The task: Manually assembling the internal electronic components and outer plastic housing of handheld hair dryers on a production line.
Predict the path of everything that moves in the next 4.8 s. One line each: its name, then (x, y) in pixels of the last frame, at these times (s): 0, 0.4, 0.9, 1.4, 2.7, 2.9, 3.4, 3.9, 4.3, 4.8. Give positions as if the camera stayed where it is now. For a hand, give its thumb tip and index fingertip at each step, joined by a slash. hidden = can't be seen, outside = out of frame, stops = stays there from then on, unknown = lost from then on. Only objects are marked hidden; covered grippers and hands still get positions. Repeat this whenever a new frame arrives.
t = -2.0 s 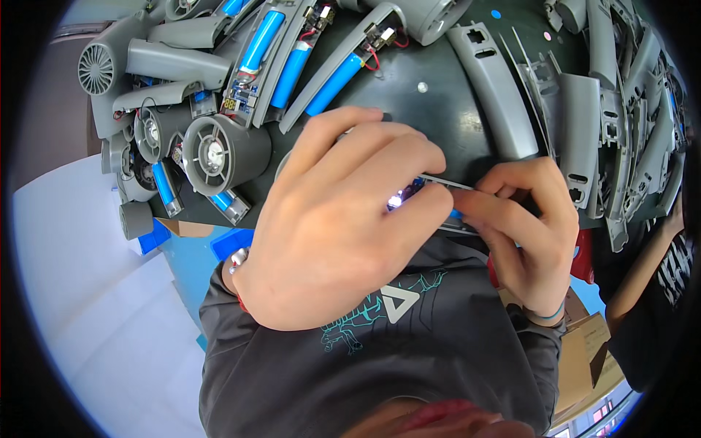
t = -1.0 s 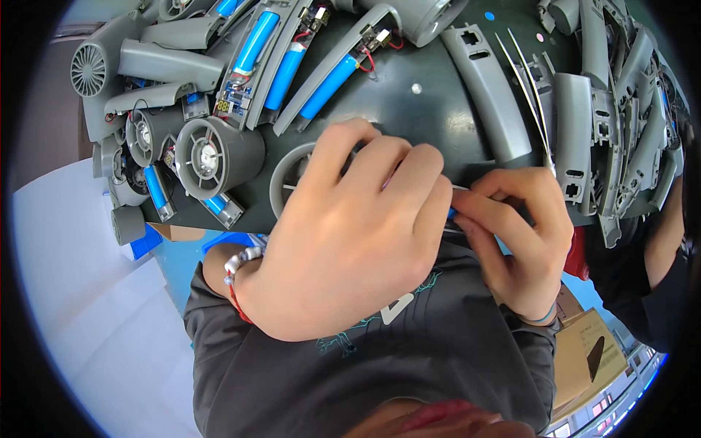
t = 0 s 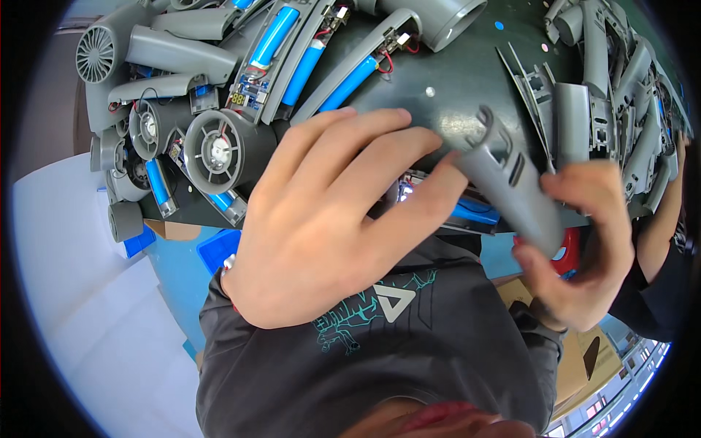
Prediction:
gray hair dryer body with blue battery: (407, 192) (394, 199) (385, 194) (385, 194) (406, 188) (408, 184) (430, 198) (456, 190) (599, 91) hidden
gray plastic handle cover: (510, 188) (453, 217) (447, 205) (444, 200) (467, 217) (464, 217) (485, 236) (504, 230) (623, 184) hidden
left hand: (416, 223)/(428, 172) (400, 245)/(411, 154) (387, 234)/(399, 168) (387, 238)/(398, 171) (408, 231)/(419, 169) (417, 217)/(420, 161) (455, 254)/(388, 83) (468, 235)/(438, 91) (478, 258)/(442, 89) (471, 231)/(484, 188)
right hand: (522, 259)/(548, 186) (487, 259)/(490, 213) (467, 247)/(465, 196) (466, 242)/(469, 192) (463, 252)/(484, 199) (464, 246)/(487, 197) (486, 261)/(485, 223) (493, 242)/(488, 182) (655, 200)/(613, 127) unknown

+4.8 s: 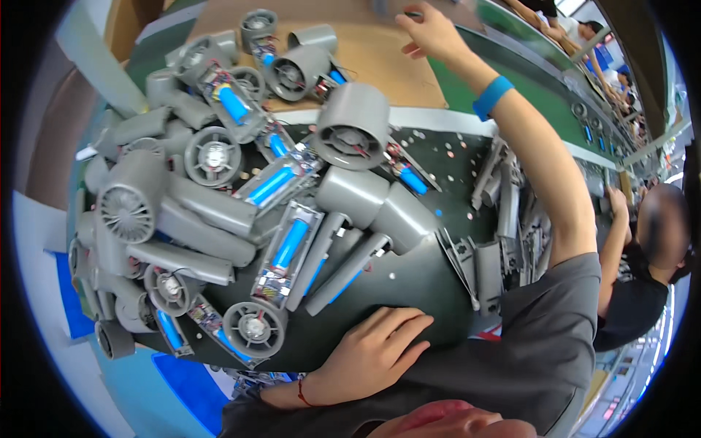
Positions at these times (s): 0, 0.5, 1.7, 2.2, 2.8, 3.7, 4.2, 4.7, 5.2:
gray hair dryer body with blue battery: (375, 148) (375, 148) (382, 330) (377, 336) (382, 338) (371, 342) (371, 342) (372, 327) (380, 332)
left hand: (426, 348)/(430, 321) (426, 348)/(433, 328) (376, 353)/(389, 316) (370, 353)/(378, 324) (375, 353)/(386, 320) (375, 350)/(391, 309) (375, 349)/(393, 306) (373, 355)/(383, 336) (377, 358)/(382, 347)
right hand: (395, 18)/(407, 14) (439, 168)/(427, 143) (417, 342)/(412, 313) (402, 342)/(405, 326) (397, 344)/(406, 319) (387, 352)/(390, 337) (390, 348)/(390, 338) (403, 358)/(401, 348) (403, 351)/(401, 347)

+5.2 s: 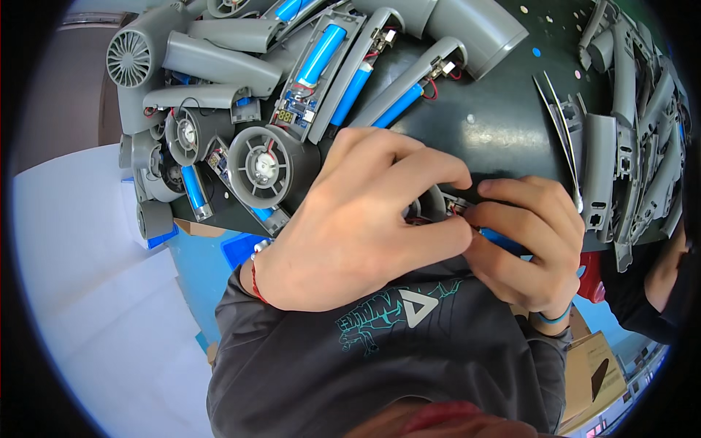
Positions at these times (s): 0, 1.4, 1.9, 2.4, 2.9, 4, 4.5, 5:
gray hair dryer body with blue battery: (444, 206) (435, 194) (443, 215) (441, 217) (445, 215) (443, 210) (441, 217) (442, 220)
left hand: (431, 245)/(438, 228) (437, 240)/(449, 210) (424, 231)/(445, 176) (421, 224)/(435, 181) (418, 225)/(436, 180) (464, 229)/(462, 212) (463, 234)/(468, 213) (464, 236)/(466, 216)
right hand: (468, 246)/(466, 236) (472, 235)/(480, 213) (473, 224)/(473, 206) (479, 218)/(470, 199) (505, 233)/(506, 194) (508, 249)/(535, 235) (506, 257)/(535, 232) (511, 259)/(537, 236)

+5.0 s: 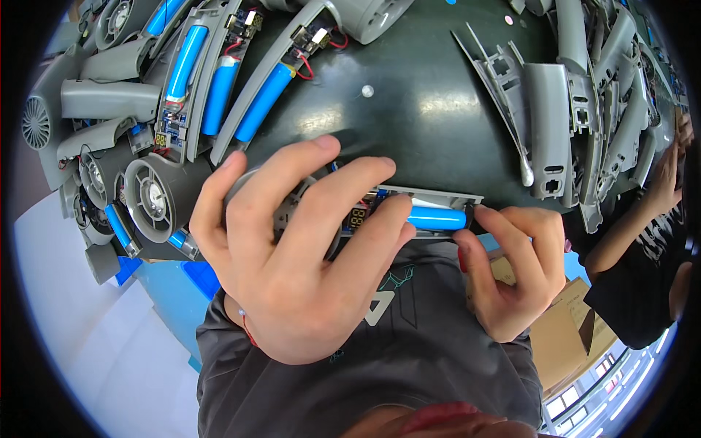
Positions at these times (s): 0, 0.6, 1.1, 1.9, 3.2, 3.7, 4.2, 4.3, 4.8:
gray hair dryer body with blue battery: (361, 211) (360, 217) (358, 201) (354, 189) (352, 185) (338, 194) (363, 208) (363, 206) (358, 202)
gray plastic handle cover: (550, 129) (550, 129) (550, 129) (550, 129) (468, 190) (417, 189) (437, 230) (432, 235) (418, 231)
left hand: (389, 227)/(385, 205) (386, 231)/(385, 207) (400, 225)/(387, 195) (384, 220)/(384, 200) (352, 236)/(359, 131) (346, 233)/(342, 148) (345, 242)/(370, 191) (343, 238)/(367, 197) (366, 247)/(378, 195)
right hand: (456, 239)/(481, 212) (460, 237)/(472, 207) (493, 239)/(477, 198) (524, 173)/(537, 117) (464, 235)/(502, 165) (424, 249)/(454, 157) (426, 281)/(425, 207) (422, 282)/(417, 212) (420, 257)/(434, 196)

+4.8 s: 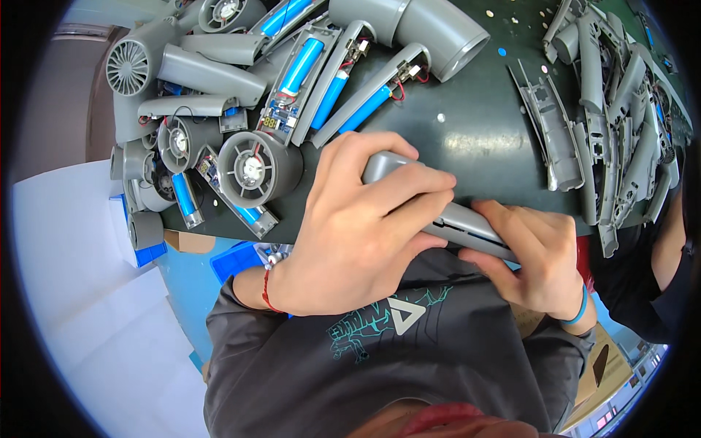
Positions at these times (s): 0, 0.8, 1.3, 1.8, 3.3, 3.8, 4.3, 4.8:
gray hair dryer body with blue battery: (422, 206) (422, 206) (441, 208) (444, 207) (442, 217) (448, 210) (462, 208) (524, 110)
gray plastic handle cover: (466, 235) (474, 234) (486, 235) (502, 229) (496, 233) (498, 246) (514, 232) (583, 153)
left hand: (423, 245)/(441, 198) (416, 235)/(439, 190) (445, 238)/(454, 192) (443, 245)/(457, 185) (455, 248)/(456, 190) (478, 260)/(435, 162) (483, 252)/(429, 150) (494, 224)/(421, 96)
right hand: (464, 261)/(481, 206) (481, 263)/(500, 209) (480, 265)/(505, 208) (498, 258)/(516, 206) (481, 254)/(477, 210) (472, 262)/(498, 210) (493, 245)/(509, 200) (588, 95)/(557, 109)

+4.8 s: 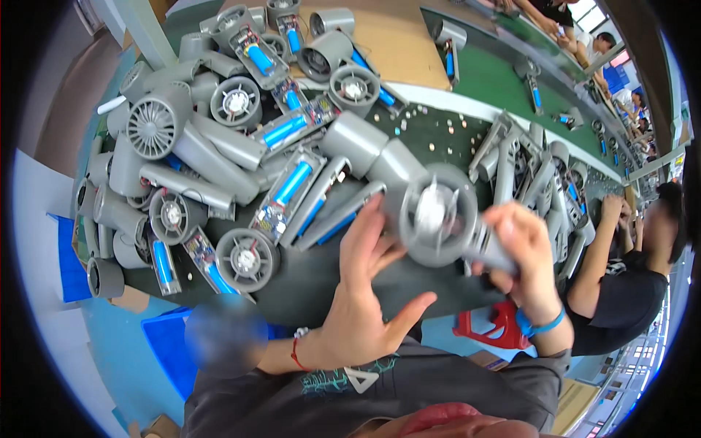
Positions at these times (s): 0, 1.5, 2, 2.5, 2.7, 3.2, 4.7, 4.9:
gray hair dryer body with blue battery: (450, 47) (400, 282) (416, 276) (415, 268) (416, 267) (405, 280) (388, 288) (392, 289)
left hand: (429, 303)/(385, 221) (366, 315)/(365, 259) (391, 304)/(397, 299) (401, 299)/(401, 281) (405, 297)/(402, 281) (396, 300)/(404, 275) (376, 306)/(398, 292) (382, 308)/(393, 299)
right hand: (498, 212)/(475, 220) (432, 299)/(430, 288) (435, 301)/(441, 291) (445, 296)/(452, 280) (446, 297)/(453, 281) (458, 298)/(452, 284) (407, 312)/(414, 304) (409, 316)/(411, 306)

